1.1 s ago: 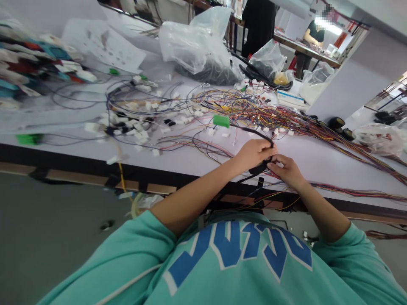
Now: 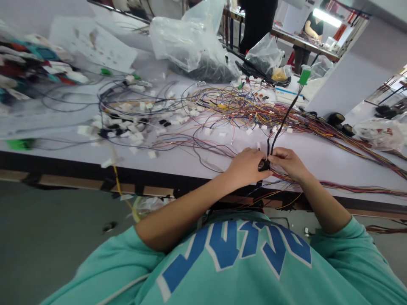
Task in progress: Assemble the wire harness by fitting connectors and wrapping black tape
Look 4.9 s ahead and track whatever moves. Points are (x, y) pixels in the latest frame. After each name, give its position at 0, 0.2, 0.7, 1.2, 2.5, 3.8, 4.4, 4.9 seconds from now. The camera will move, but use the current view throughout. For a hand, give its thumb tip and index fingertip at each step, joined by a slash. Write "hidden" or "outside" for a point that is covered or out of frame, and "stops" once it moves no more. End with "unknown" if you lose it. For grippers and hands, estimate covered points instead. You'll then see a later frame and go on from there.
black tape roll: (263, 166) (272, 173) (264, 178) (275, 151) (278, 159) hidden (251, 163) (265, 171)
wire harness with green connector: (269, 158) (267, 160) (262, 164) (266, 162) (267, 161) (264, 160) (264, 159) (267, 157)
left hand: (270, 173)/(264, 163) (274, 169)/(266, 170) (266, 163)/(266, 168) (258, 167)/(265, 165) (266, 159)/(263, 165) stops
right hand: (266, 158)/(274, 163) (265, 157)/(270, 160) (266, 191)/(261, 188) (273, 161)/(267, 159) (272, 165)/(271, 159) (281, 153)/(275, 151) (263, 173)/(259, 169) (276, 172)/(272, 170)

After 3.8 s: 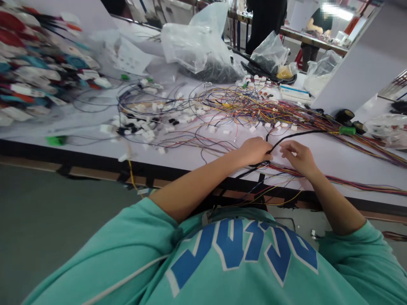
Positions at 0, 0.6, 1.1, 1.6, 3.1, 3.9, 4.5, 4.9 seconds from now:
black tape roll: hidden (254, 161) (267, 169) (278, 165) hidden hidden hidden hidden
left hand: (270, 157)/(266, 155) (269, 157)/(266, 159) (268, 158)/(267, 162) (263, 160)/(266, 164) (269, 159)/(268, 159) unknown
right hand: (284, 151)/(278, 148) (266, 171)/(262, 166) (278, 169)/(274, 167) (272, 173)/(271, 169) (273, 157)/(274, 158) (294, 98)/(294, 105) (302, 141)/(300, 137) (298, 138)/(300, 132)

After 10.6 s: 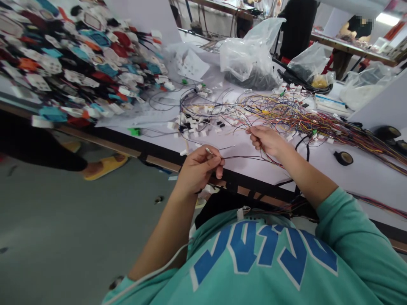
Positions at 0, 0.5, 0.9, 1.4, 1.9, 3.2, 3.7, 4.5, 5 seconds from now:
left hand: (226, 161)/(219, 158) (227, 156)/(220, 153) (225, 148)/(219, 147) (224, 147)/(217, 149) (224, 149)/(229, 140) (223, 116)/(224, 113) (223, 139)/(219, 140) (228, 144)/(222, 146) (230, 143)/(222, 146)
right hand: (249, 129)/(248, 134) (253, 139)/(254, 137) (259, 160)/(262, 166) (253, 163)/(251, 164) (243, 154)/(244, 158) (231, 138)/(233, 140) (231, 146)/(233, 152) (228, 148)/(232, 155) (231, 150)/(235, 154)

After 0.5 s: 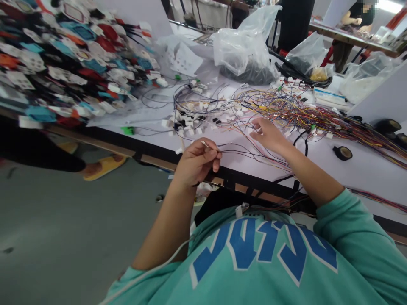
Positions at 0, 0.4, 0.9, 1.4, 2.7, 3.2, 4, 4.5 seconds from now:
left hand: (223, 153)/(216, 151) (220, 145)/(214, 145) (220, 145)/(213, 146) (221, 146)/(225, 137) (219, 112)/(219, 109) (219, 136)/(215, 137) (224, 141)/(218, 143) (226, 140)/(218, 143)
right hand: (250, 136)/(251, 133) (257, 157)/(260, 163) (250, 160)/(248, 161) (240, 151)/(241, 155) (228, 135)/(230, 137) (227, 143)/(230, 149) (224, 145)/(229, 153) (227, 147)/(231, 151)

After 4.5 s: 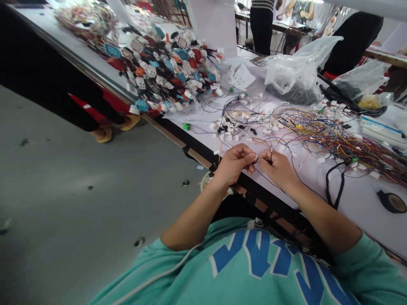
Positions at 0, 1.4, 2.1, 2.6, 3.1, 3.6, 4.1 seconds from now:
wire harness with green connector: (331, 203) (331, 203) (279, 187) (291, 195) (323, 206) (330, 210) (333, 212)
left hand: (261, 156)/(252, 156) (258, 156)/(253, 156) (259, 158)/(256, 160) (252, 149)/(250, 150) (262, 140)/(260, 136) (281, 154)/(283, 151) (297, 155)/(296, 166)
right hand: (259, 161)/(262, 167) (264, 163)/(265, 166) (259, 164)/(261, 165) (254, 163)/(255, 167) (278, 164)/(278, 163) (283, 160)/(283, 162) (298, 160)/(291, 146)

